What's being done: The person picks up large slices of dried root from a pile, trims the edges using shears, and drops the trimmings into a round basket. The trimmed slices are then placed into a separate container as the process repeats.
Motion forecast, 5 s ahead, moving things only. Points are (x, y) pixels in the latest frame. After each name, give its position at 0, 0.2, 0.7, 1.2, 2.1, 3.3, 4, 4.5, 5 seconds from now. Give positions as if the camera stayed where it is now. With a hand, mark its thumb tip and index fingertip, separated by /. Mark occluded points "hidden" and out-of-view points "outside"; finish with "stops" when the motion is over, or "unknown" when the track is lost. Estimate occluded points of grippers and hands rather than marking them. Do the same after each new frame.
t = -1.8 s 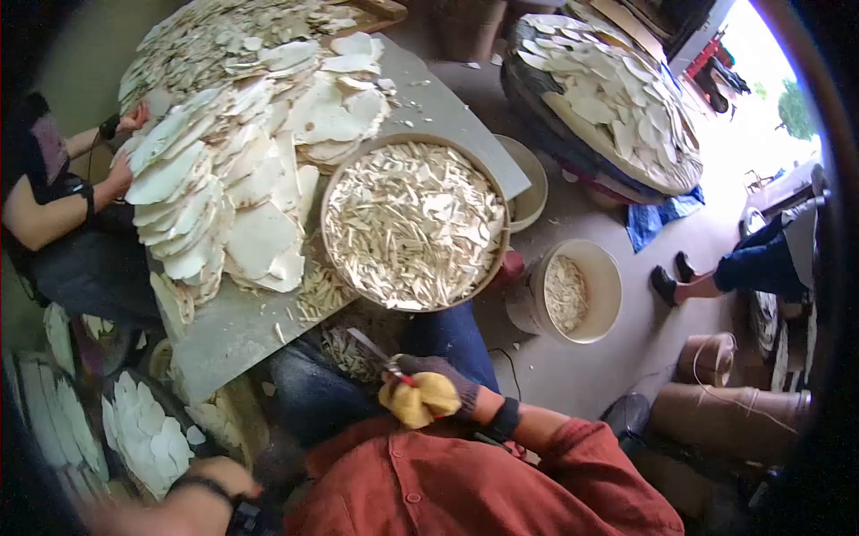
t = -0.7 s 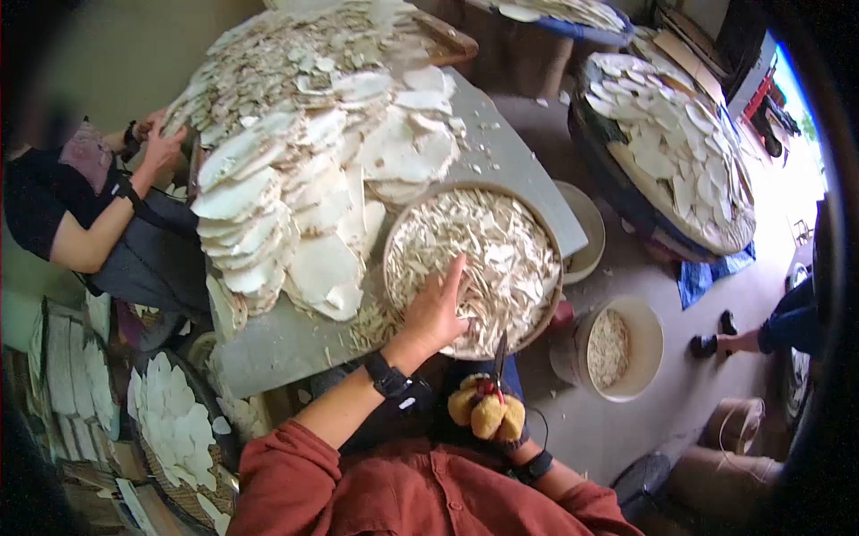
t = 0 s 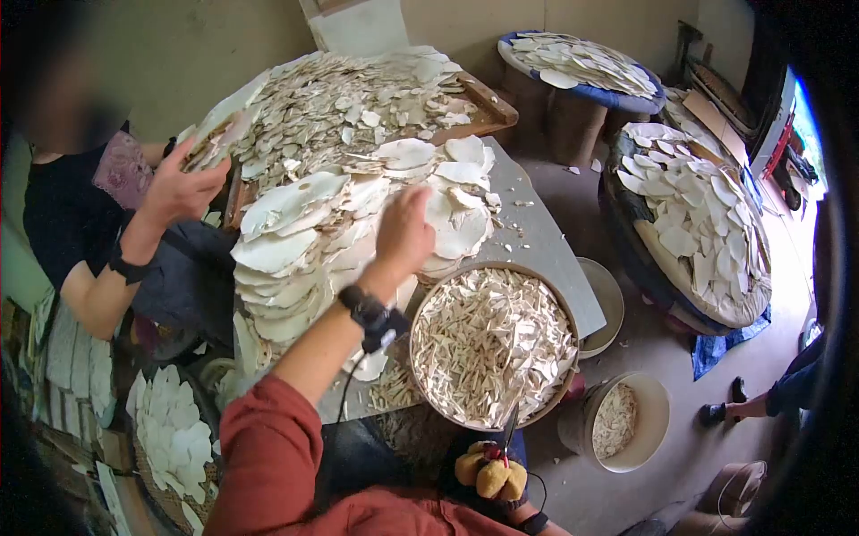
shears with yellow padded handles: (499, 456) (501, 452) (498, 451) (482, 456) (469, 457) (453, 461) (401, 447) (413, 455) (406, 449)
small rounded root slice: hidden hidden (422, 170) (359, 358) (279, 469) (341, 388) (365, 417) (377, 418) (374, 413)
left hand: (425, 219)/(429, 194) (398, 165)/(398, 147) (402, 206)/(405, 191) (349, 355)/(344, 341) (273, 483)/(265, 470) (339, 389)/(335, 372) (361, 419)/(354, 401) (372, 418)/(374, 401) (371, 417)/(366, 399)
right hand: (490, 448)/(480, 450) (495, 439)/(490, 448) (493, 452)/(484, 456) (481, 454)/(468, 452) (470, 463)/(456, 453) (447, 459)/(438, 453) (391, 467)/(392, 460) (401, 467)/(397, 459) (400, 461)/(392, 457)

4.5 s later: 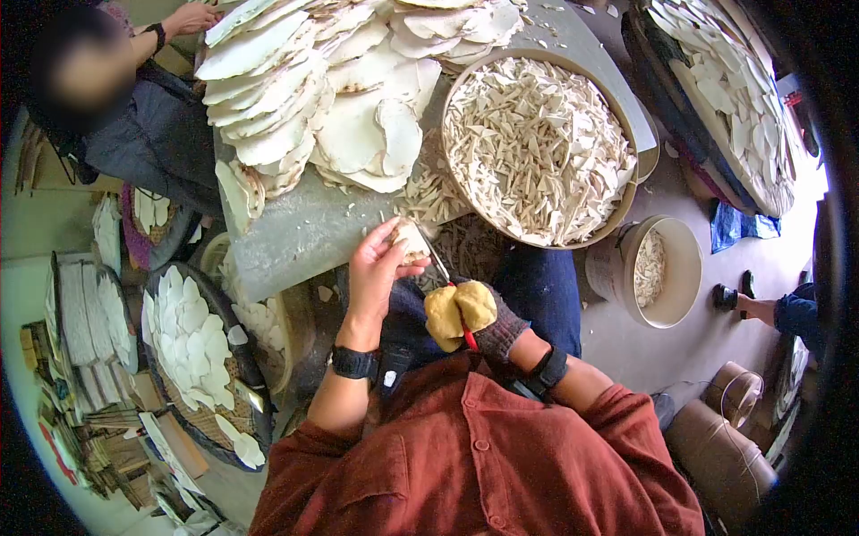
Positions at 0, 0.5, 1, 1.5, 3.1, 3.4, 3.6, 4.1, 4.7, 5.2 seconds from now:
shears with yellow padded handles: (454, 291) (451, 281) (454, 288) (452, 287) (483, 294) (482, 297) (485, 295) (486, 298) (485, 299) (465, 288)
large broad root slice: hidden hidden hidden hidden outside (404, 102) (396, 113) stops
long narrow root slice: hidden hidden hidden hidden hidden (374, 114) (377, 143) (386, 142) (335, 182) (355, 207)
left hand: (404, 242)/(402, 220) (402, 240)/(393, 218) (402, 237)/(396, 216) (400, 237)/(399, 226) (429, 13)/outside (366, 129)/(364, 112) (337, 180)/(319, 153) (385, 190)/(371, 152) (317, 206)/(321, 193) (340, 244)/(335, 220)
right hand: (442, 309)/(435, 299) (446, 298)/(434, 295) (445, 305)/(437, 304) (449, 302)/(434, 299) (480, 310)/(475, 310) (480, 311)/(473, 311) (479, 310)/(471, 304) (488, 308)/(479, 297) (484, 308)/(476, 300) (477, 289)/(464, 290)

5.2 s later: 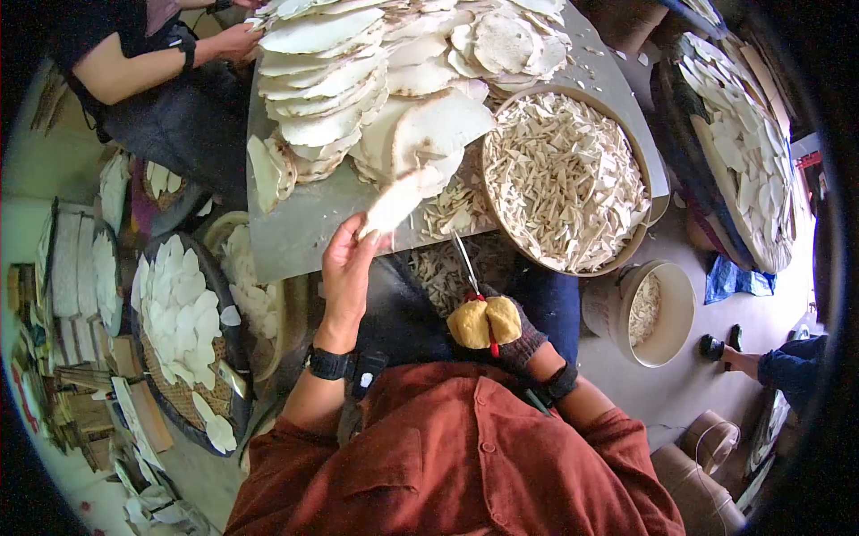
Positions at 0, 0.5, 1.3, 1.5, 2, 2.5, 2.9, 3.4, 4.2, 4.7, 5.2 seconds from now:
shears with yellow padded handles: (479, 300) (488, 306) (498, 313) (499, 312) (487, 271) (471, 271) (464, 279) (476, 281) (492, 283) stops
large broad root slice: (439, 131) (439, 131) (440, 133) (437, 140) (425, 234) (408, 224) (396, 216) (409, 214) (431, 215) (437, 215) (439, 211)
long narrow root slice: (396, 204) (307, 302) hidden hidden hidden hidden hidden hidden hidden hidden hidden
left hand: (376, 237)/(374, 213) (293, 338)/(293, 323) (401, 158)/(393, 138) (414, 160)/(408, 153) (404, 273)/(405, 260) (412, 275)/(418, 253) (422, 230)/(418, 219) (434, 232)/(425, 219) (452, 241)/(430, 216) (449, 236)/(412, 199) (454, 234)/(422, 190)
right hand: (490, 303)/(478, 302) (490, 304)/(479, 301) (495, 319)/(490, 310) (493, 320)/(489, 312) (472, 287)/(464, 275) (456, 291)/(445, 274) (449, 309)/(445, 296) (460, 306)/(454, 290) (490, 299)/(476, 289) (494, 300)/(478, 293) (497, 296)/(481, 288)

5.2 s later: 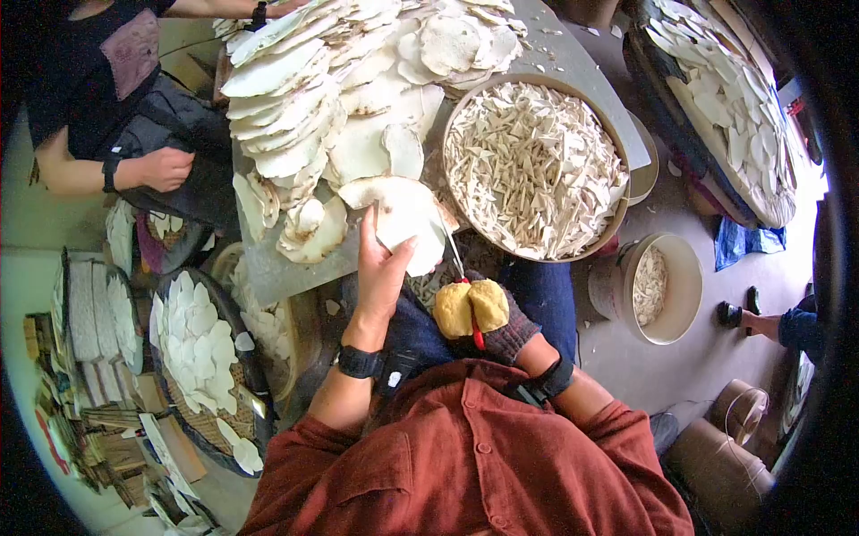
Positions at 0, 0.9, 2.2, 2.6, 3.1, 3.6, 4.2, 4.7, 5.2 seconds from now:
shears with yellow padded handles: (466, 283) (485, 269) (515, 280) (512, 262) (510, 275) (526, 335) (530, 354) (524, 361) (455, 348)
large broad root slice: (405, 218) (420, 199) (475, 215) (481, 220) (463, 239) (429, 245) hidden hidden hidden
curved root slice offcut: hidden hidden hidden hidden (512, 210) (512, 210) (520, 204) (414, 219) (302, 464)
left hand: (415, 238)/(383, 201) (418, 221)/(395, 177) (464, 218)/(461, 192) (471, 218)/(473, 193) (458, 231)/(453, 200) (439, 227)/(457, 200) (546, 229)/(522, 203) (398, 242)/(411, 222) (302, 456)/(306, 448)
right hand: (471, 293)/(454, 287) (478, 292)/(468, 285) (511, 304)/(500, 287) (498, 293)/(490, 276) (497, 301)/(489, 289) (525, 347)/(510, 348) (529, 342)/(516, 342) (516, 353)/(501, 349) (448, 354)/(442, 355)

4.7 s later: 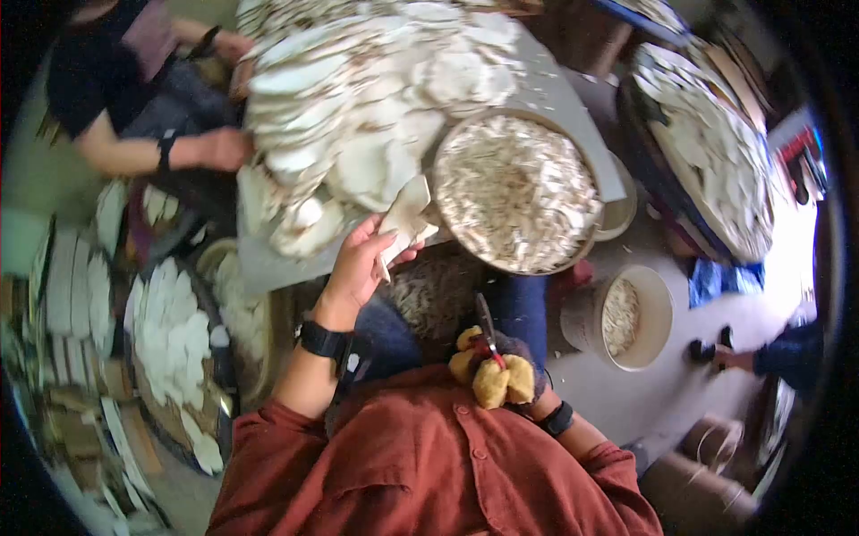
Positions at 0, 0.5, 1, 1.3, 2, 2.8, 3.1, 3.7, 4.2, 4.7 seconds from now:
shears with yellow padded handles: (495, 356) (431, 343) (410, 330) (431, 313) (429, 302) (434, 286) (430, 292) (439, 289) (440, 291) (430, 298)
curved root slice offcut: (405, 221) (265, 462) hidden hidden hidden hidden hidden hidden hidden hidden
small oval root slice: (309, 212) (309, 212) (308, 213) (306, 223) (392, 248) (411, 257) (400, 251) (410, 248) (410, 255) (396, 260)
left hand: (390, 236)/(403, 222) (266, 454)/(271, 447) (298, 231)/(291, 225) (311, 226)/(306, 218) (386, 245)/(374, 225) (406, 253)/(402, 231) (397, 245)/(389, 235) (408, 245)/(403, 232) (406, 246)/(400, 232) (388, 250)/(390, 245)
right hand: (488, 349)/(474, 345) (424, 348)/(418, 348) (406, 309)/(403, 320) (433, 321)/(424, 320) (418, 320)/(411, 313) (432, 299)/(419, 296) (418, 321)/(415, 306) (437, 300)/(421, 299) (437, 303)/(422, 300) (421, 322)/(417, 308)

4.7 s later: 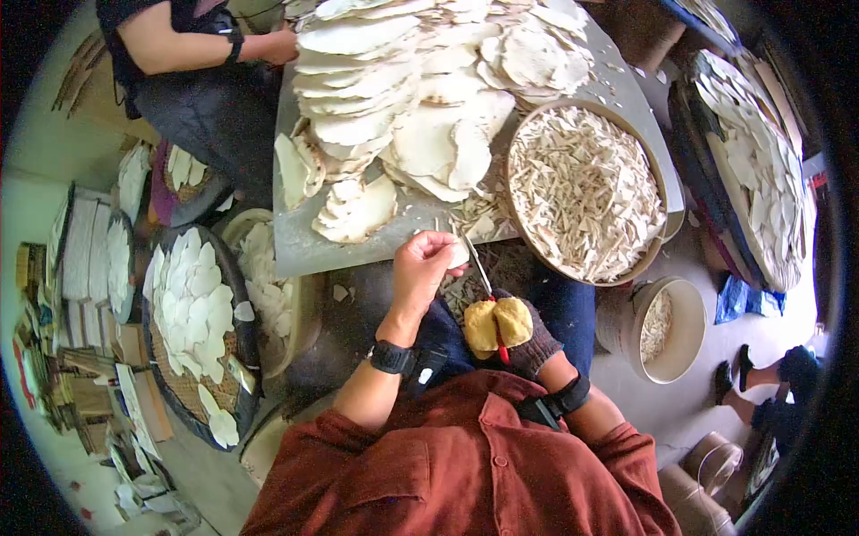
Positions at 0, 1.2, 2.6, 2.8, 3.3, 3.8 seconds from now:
shears with yellow padded handles: (493, 301) (509, 315) (486, 301) (489, 301) (497, 305) (498, 311)
small ragged root slice: hidden (392, 237) (456, 240) (457, 235) (476, 249) (300, 251)
left hand: (453, 246)/(456, 240) (384, 241)/(378, 229) (452, 245)/(437, 230) (452, 242)/(444, 227) (468, 251)/(468, 236) (295, 249)/(291, 239)
right hand: (482, 328)/(477, 311) (516, 314)/(505, 311) (474, 325)/(470, 315) (474, 327)/(471, 315) (484, 325)/(478, 319) (488, 333)/(486, 334)

